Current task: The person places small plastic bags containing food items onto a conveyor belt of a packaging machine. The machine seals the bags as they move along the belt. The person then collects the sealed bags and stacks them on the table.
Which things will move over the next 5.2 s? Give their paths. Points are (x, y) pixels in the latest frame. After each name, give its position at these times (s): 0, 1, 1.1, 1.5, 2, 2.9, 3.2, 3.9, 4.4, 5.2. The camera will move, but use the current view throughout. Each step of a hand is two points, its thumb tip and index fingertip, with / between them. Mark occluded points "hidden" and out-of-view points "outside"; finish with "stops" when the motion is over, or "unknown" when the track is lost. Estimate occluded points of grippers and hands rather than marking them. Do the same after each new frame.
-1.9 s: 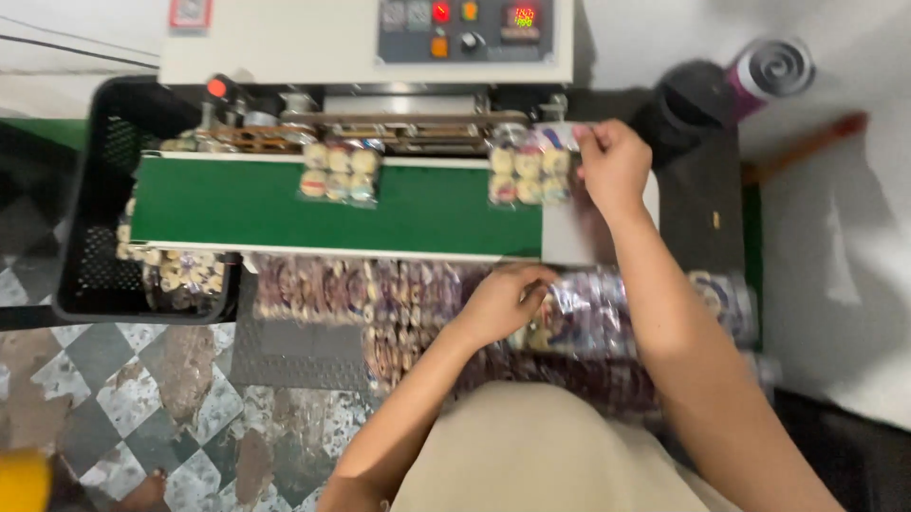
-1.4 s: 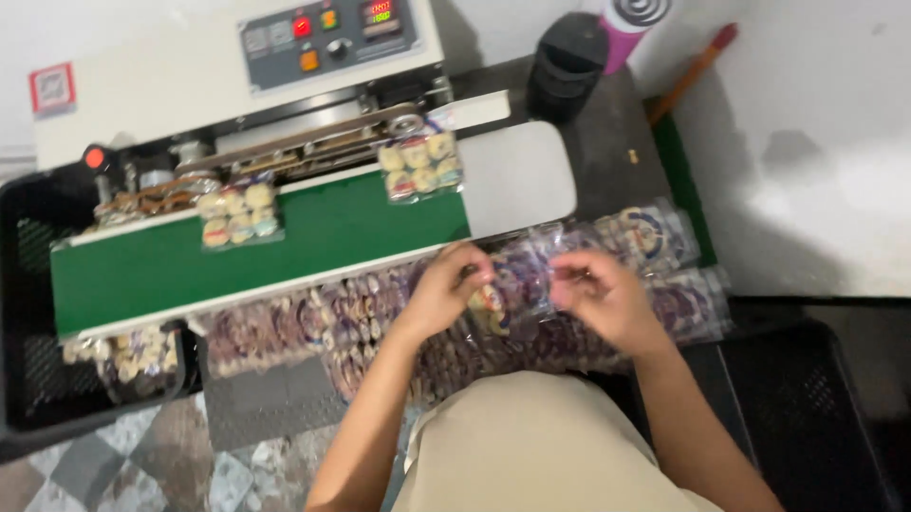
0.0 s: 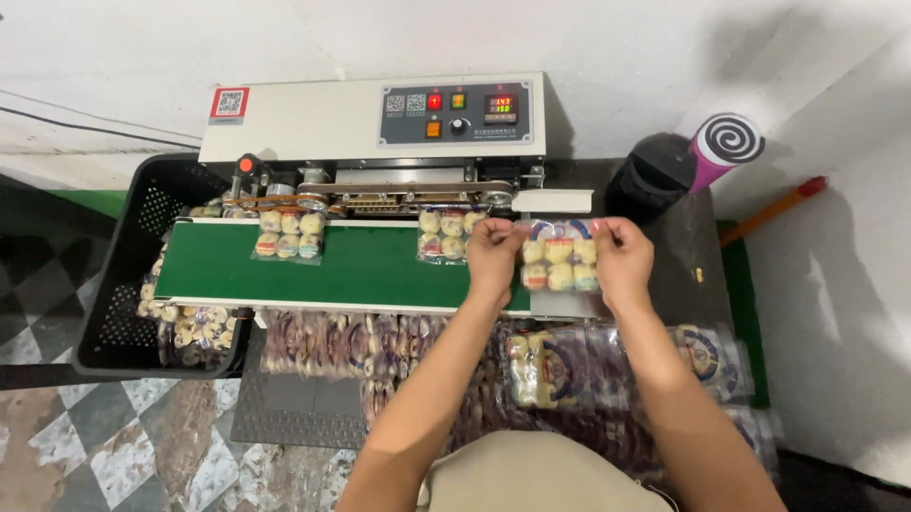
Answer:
clear bag of round cookies: (559, 256) (348, 240) stops
clear bag of round cookies: (548, 367) (547, 386) (551, 376) (542, 321) (542, 276) (511, 231) (417, 243) stops
clear bag of round cookies: hidden hidden hidden (557, 372) (557, 372) (568, 376) (540, 371) (511, 313) (532, 259) (515, 227)
left hand: (523, 230)/(509, 226) (542, 360)/(537, 350) (536, 336)/(518, 327) (505, 298)/(507, 280) (517, 264)/(508, 261) (565, 354)/(559, 346) (519, 331)/(513, 329) (481, 300)/(487, 279) (508, 246)/(499, 246) (578, 356)/(587, 332)
right hand: (599, 222)/(595, 225) (608, 394)/(584, 346) (602, 425)/(578, 342) (583, 296)/(588, 288) (575, 259)/(582, 263) (570, 207)/(574, 210) (591, 372)/(566, 331) (568, 295)/(557, 284) (585, 235)/(587, 244) (576, 197)/(585, 205)

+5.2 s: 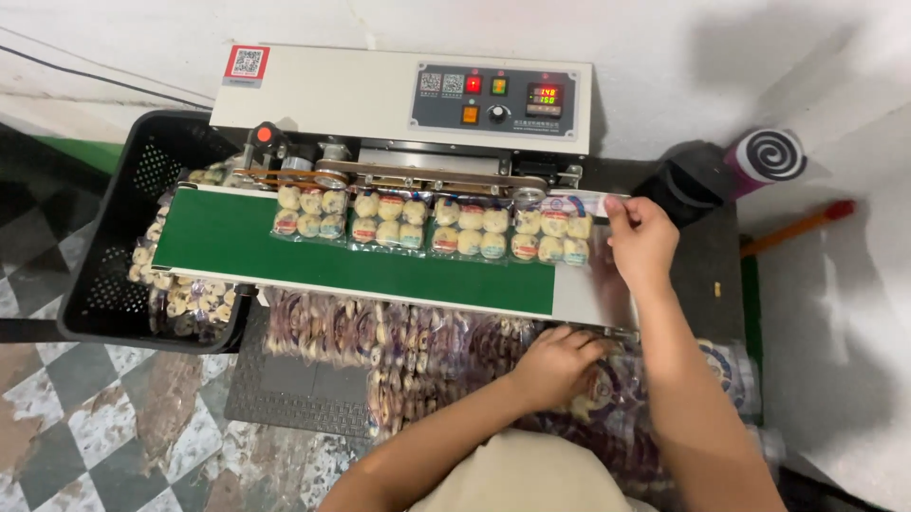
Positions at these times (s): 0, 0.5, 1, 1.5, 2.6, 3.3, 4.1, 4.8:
clear bag of round cookies: (552, 232) (385, 238) stops
clear bag of round cookies: (598, 387) (604, 397) (603, 357) (574, 345) (563, 226) (534, 252) (457, 247) (457, 247)
clear bag of round cookies: hidden hidden hidden (600, 381) (600, 381) (600, 381) (615, 387) (587, 367)
left hand: (597, 368)/(609, 345) (606, 380)/(606, 366) (569, 302)/(550, 305) (518, 308)/(536, 299) (530, 269)/(528, 260) (522, 381)/(525, 374) (570, 408)/(576, 403) (554, 331)/(532, 327)
right hand: (612, 203)/(618, 212) (650, 369)/(654, 370) (633, 316)/(640, 321) (608, 310)/(590, 304) (593, 201)/(597, 203) (577, 201)/(594, 210) (631, 412)/(646, 409) (642, 345)/(641, 343)

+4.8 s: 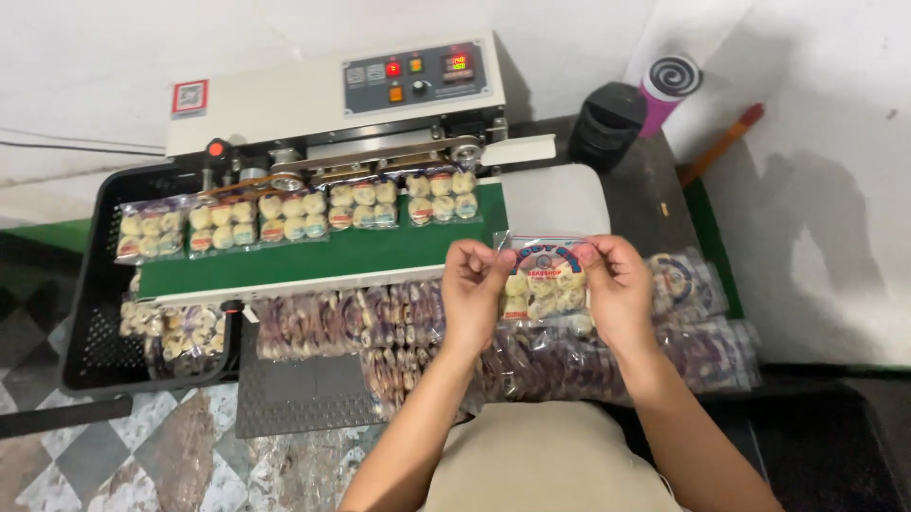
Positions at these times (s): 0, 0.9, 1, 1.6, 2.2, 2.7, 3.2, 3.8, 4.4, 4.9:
clear bag of round cookies: (544, 279) (525, 210) (528, 193) (465, 161) (370, 182) stops
clear bag of round cookies: hidden (581, 301) (581, 301) (581, 301) (583, 300) (579, 287) (507, 239) (517, 178) (444, 169) (444, 169)
left hand: (506, 252)/(488, 255) (498, 198)/(486, 199) (496, 187)/(481, 190) (438, 247)/(444, 248) (496, 297)/(500, 302) (558, 263)/(550, 265) (488, 253)/(490, 231) (490, 184)/(475, 182) (448, 262)/(452, 261) (498, 283)/(497, 283)
right hand: (584, 243)/(583, 243) (569, 188)/(567, 194) (568, 169)/(569, 174) (529, 154)/(534, 156) (615, 308)/(631, 305) (608, 262)/(617, 261) (545, 254)/(548, 231) (566, 159)/(567, 164) (543, 169)/(547, 173) (617, 297)/(631, 297)

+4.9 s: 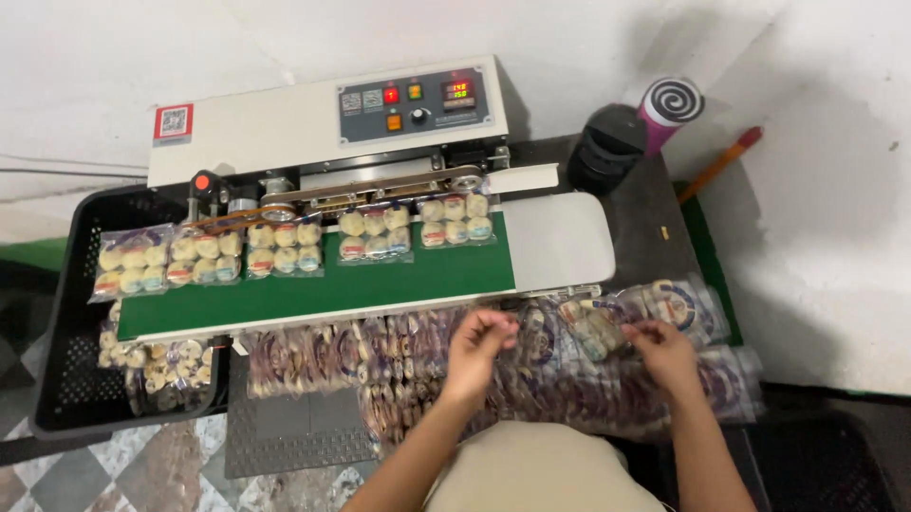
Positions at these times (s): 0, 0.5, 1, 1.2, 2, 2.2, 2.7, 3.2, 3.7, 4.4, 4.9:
clear bag of round cookies: (595, 327) (597, 326) (604, 326) (591, 324) (543, 325) (532, 315) (509, 271) (530, 230) (497, 212) (476, 204) (476, 204)
left hand: (505, 323)/(504, 323) (511, 341)/(511, 338) (537, 355)/(536, 349) (555, 338)/(550, 324) (515, 297)/(506, 305) (503, 288)/(473, 299) (479, 282)/(473, 254) (489, 206)/(473, 212) (435, 234)/(436, 233) (358, 450)/(367, 437) (351, 424)/(349, 417)
right hand: (623, 327)/(637, 326) (611, 319)/(634, 300) (627, 333)/(638, 335) (622, 339)/(636, 336) (574, 284)/(570, 288) (566, 281)/(590, 290) (538, 280)/(540, 253) (554, 190)/(556, 195) (517, 172)/(524, 176) (526, 221)/(523, 224) (406, 455)/(411, 421)

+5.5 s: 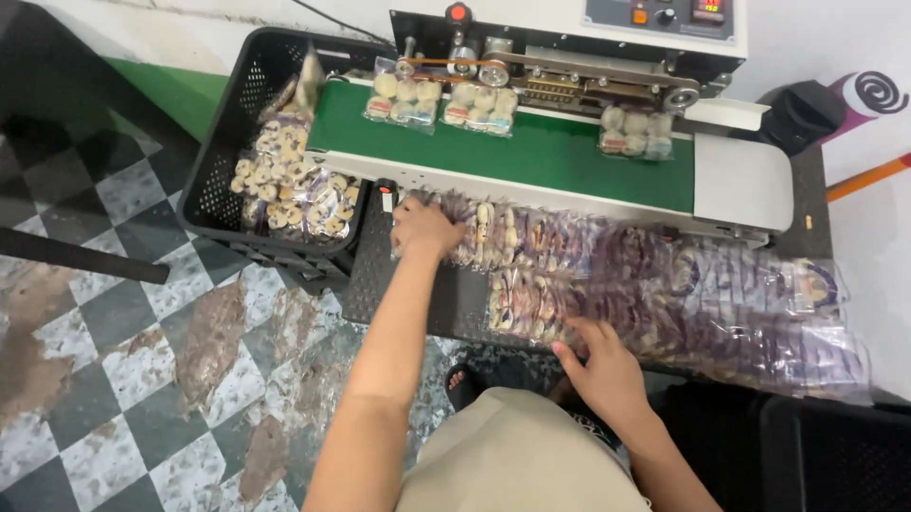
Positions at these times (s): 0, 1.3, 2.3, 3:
bunch of purple-printed cookie bags: (448, 230) (664, 267) (691, 281) (698, 271)
left hand: (469, 223)/(429, 213) (728, 271)/(689, 283) (540, 221)/(541, 223) (435, 236)/(426, 238)
right hand: (555, 343)/(567, 322) (784, 242)/(741, 233) (806, 274)/(804, 275) (835, 257)/(848, 252)

